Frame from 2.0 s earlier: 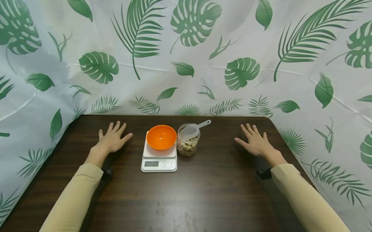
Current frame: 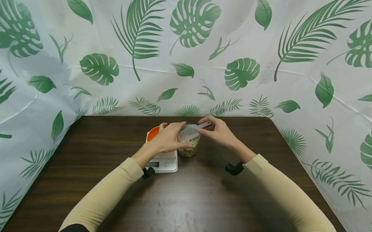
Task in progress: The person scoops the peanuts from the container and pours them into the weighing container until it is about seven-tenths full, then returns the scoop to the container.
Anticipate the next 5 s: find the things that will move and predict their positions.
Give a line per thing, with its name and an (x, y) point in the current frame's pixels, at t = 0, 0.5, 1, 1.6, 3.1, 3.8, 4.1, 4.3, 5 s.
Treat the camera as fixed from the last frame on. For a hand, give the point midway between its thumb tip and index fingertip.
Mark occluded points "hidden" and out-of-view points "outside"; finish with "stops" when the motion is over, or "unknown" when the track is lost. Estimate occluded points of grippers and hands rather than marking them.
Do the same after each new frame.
right hand: (205, 127) (205, 127) (206, 128) (208, 124) (200, 127) (198, 129) stops

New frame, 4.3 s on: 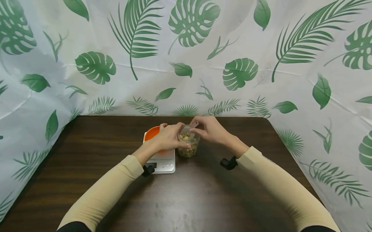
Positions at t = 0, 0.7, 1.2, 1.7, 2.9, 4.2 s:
translucent plastic scoop: (189, 131) (188, 131) (192, 129) (191, 132) (194, 129) (196, 128)
right hand: (196, 130) (196, 129) (203, 125) (201, 129) (208, 125) (210, 124)

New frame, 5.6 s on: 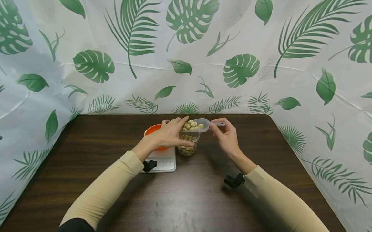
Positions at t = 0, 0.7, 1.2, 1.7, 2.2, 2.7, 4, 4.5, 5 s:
translucent plastic scoop: (201, 125) (200, 125) (197, 123) (193, 124) (187, 125) (185, 124) (188, 120) (194, 120) (195, 124)
scoopful of peanuts: (192, 124) (190, 124) (187, 123) (183, 124) (177, 125) (164, 136) (161, 139) stops
left hand: (197, 129) (181, 127) (170, 130) (167, 134) (165, 136) (165, 136) (164, 136) (166, 133) (176, 131)
right hand: (217, 123) (218, 122) (215, 121) (210, 121) (204, 121) (201, 120) (204, 116) (209, 115) (208, 117)

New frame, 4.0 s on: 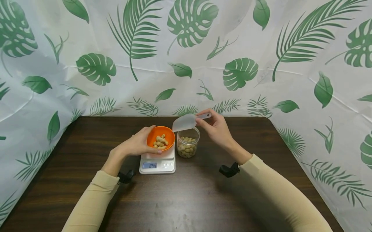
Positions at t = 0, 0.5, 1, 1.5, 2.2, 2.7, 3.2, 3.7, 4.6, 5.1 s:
translucent plastic scoop: (188, 121) (194, 121) (195, 125) (193, 128) (193, 128) (194, 130) (192, 133) (190, 133) (187, 131) (188, 130)
left hand: (165, 137) (166, 135) (176, 133) (186, 133) (191, 135) stops
right hand: (203, 118) (209, 117) (207, 119) (202, 124) (199, 123) (198, 126) (194, 131) (192, 131) (194, 126) (195, 127)

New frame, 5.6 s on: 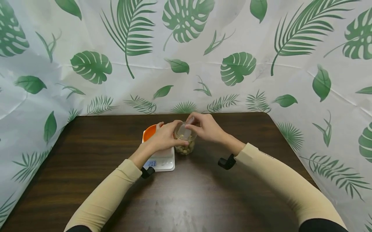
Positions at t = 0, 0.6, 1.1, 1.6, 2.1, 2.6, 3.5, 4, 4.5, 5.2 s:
translucent plastic scoop: (185, 130) (190, 126) (192, 126) (193, 126) (194, 126) (194, 125) (196, 125) (197, 124) (198, 124) (194, 123)
left hand: (192, 132) (192, 132) (192, 132) (192, 132) (192, 132) (191, 132) (191, 131) (192, 132) (191, 131) (182, 131)
right hand: (192, 125) (201, 120) (205, 121) (207, 121) (208, 121) (209, 121) (211, 121) (214, 120) (215, 120) (211, 119)

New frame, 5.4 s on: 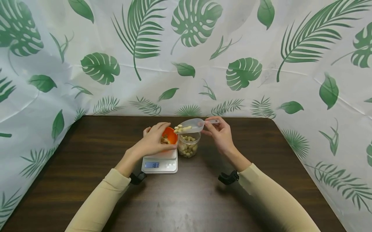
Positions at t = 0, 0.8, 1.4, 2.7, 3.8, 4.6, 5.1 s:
translucent plastic scoop: (195, 126) (187, 126) (183, 126) (197, 123) (191, 130) (186, 131) (185, 134)
scoopful of peanuts: (182, 129) (173, 132) (162, 139) (162, 139) hidden hidden hidden
left hand: (180, 134) (167, 138) (167, 138) (173, 135) (193, 135) stops
right hand: (212, 121) (201, 121) (199, 121) (212, 117) (197, 127) (192, 129) (191, 129)

